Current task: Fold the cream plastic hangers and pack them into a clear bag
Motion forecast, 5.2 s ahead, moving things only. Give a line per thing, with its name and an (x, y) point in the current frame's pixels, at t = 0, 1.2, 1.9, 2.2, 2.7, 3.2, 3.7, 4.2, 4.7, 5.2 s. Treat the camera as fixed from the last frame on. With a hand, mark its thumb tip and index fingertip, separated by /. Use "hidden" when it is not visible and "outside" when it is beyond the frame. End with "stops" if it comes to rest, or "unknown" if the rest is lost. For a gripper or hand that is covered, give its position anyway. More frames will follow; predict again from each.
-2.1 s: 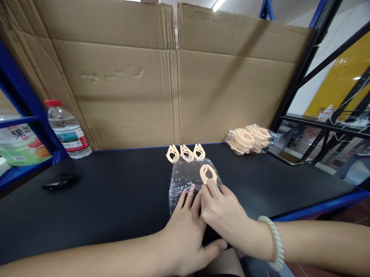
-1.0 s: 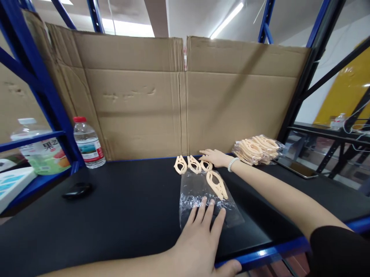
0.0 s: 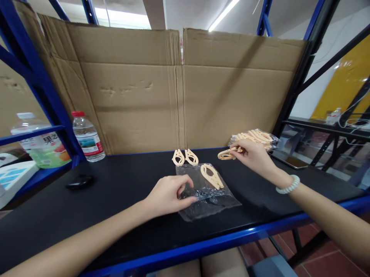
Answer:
clear plastic bag: (205, 192) (205, 190) (203, 186) (201, 185) (195, 187) (202, 192) (200, 191) (204, 187) stops
folded cream plastic hanger: (228, 155) (212, 216) (191, 183) (188, 179) stops
folded cream plastic hanger: (191, 158) (191, 158) (191, 158) (191, 158) (191, 158) (191, 158) (218, 159) (235, 189) (225, 207) (221, 205)
left hand: (193, 196)/(190, 190) (191, 195)/(196, 197) (191, 193)/(194, 195) (191, 193)/(195, 195) (190, 195)/(193, 196) (193, 210)/(197, 207) (193, 210)/(203, 207) (195, 209)/(202, 206) (197, 209)/(199, 209) (197, 209)/(205, 198)
right hand: (231, 150)/(230, 150) (230, 236)/(217, 241) (201, 205)/(194, 198) (197, 201)/(194, 199) (205, 202)/(200, 203) (197, 156)/(185, 154) (229, 158)/(224, 161) (261, 193)/(253, 188) (272, 244)/(237, 227) (251, 241)/(227, 225)

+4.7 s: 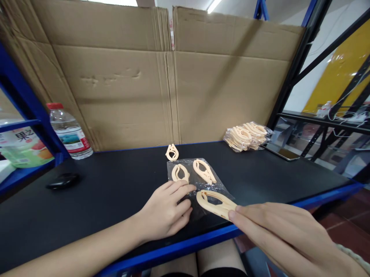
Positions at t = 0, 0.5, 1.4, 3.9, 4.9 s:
folded cream plastic hanger: (217, 204) (214, 202) (200, 170) (194, 169) (194, 169)
folded cream plastic hanger: (172, 152) (172, 152) (172, 152) (199, 193) (179, 172)
left hand: (189, 206)/(192, 206) (190, 206)/(198, 194) (187, 203)/(197, 186) (182, 198)/(192, 182) (170, 189)/(184, 181)
right hand: (266, 243)/(229, 225) (245, 238)/(220, 222) (197, 192)/(195, 186) (212, 216)/(198, 211) (222, 181)/(209, 179)

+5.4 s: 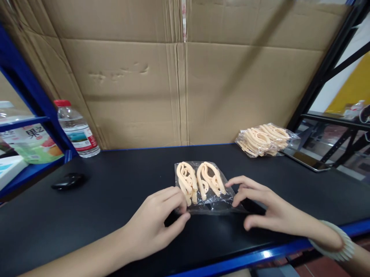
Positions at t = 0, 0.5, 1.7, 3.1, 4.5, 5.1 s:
clear plastic bag: (205, 188) (201, 186) (199, 187) (206, 186) (140, 162) (140, 162)
folded cream plastic hanger: (213, 179) (212, 178) (208, 176) (216, 177) hidden (147, 157)
folded cream plastic hanger: (186, 183) (185, 184) (182, 181) (197, 189) (120, 170) (128, 172)
folded cream plastic hanger: (206, 180) (206, 179) (203, 177) (211, 180) hidden (144, 158)
folded cream plastic hanger: (188, 181) (188, 182) (186, 179) (202, 187) (123, 168) (130, 169)
left hand: (186, 213)/(184, 217) (182, 197)/(182, 199) (184, 210)/(202, 190) (204, 210)/(224, 184) (158, 153)/(147, 148) (145, 163)/(150, 150)
right hand: (245, 224)/(237, 210) (222, 187)/(225, 190) (226, 181)/(224, 190) (232, 173)/(225, 177) (228, 156)/(224, 158) (228, 157)/(224, 158)

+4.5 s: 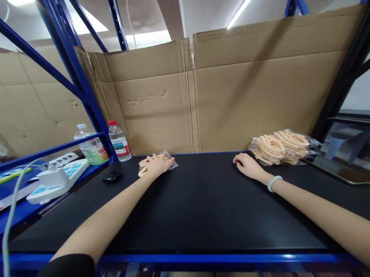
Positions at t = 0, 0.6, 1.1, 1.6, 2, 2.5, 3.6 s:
clear plastic bag: (159, 165) (159, 165) (152, 168) (153, 160) (151, 157) stops
folded cream plastic hanger: (145, 170) (150, 172) (148, 167) (146, 163) (145, 159) stops
folded cream plastic hanger: (147, 168) (152, 170) (150, 165) (148, 161) (146, 158) stops
clear packet of cream hangers: (280, 144) (280, 144) (280, 144) (280, 144) (280, 144) (278, 140) (244, 149)
left hand: (174, 158)/(165, 154) (163, 166)/(167, 155) (163, 168)/(163, 158) (166, 157)/(162, 151) (177, 151)/(175, 142) (266, 144)/(262, 144) (243, 144)/(244, 147)
right hand: (238, 163)/(235, 165) (238, 163)/(234, 165) (237, 164)/(234, 165) (237, 163)/(234, 164) (239, 161)/(234, 162) (293, 121)/(295, 123) (255, 142)/(255, 145)

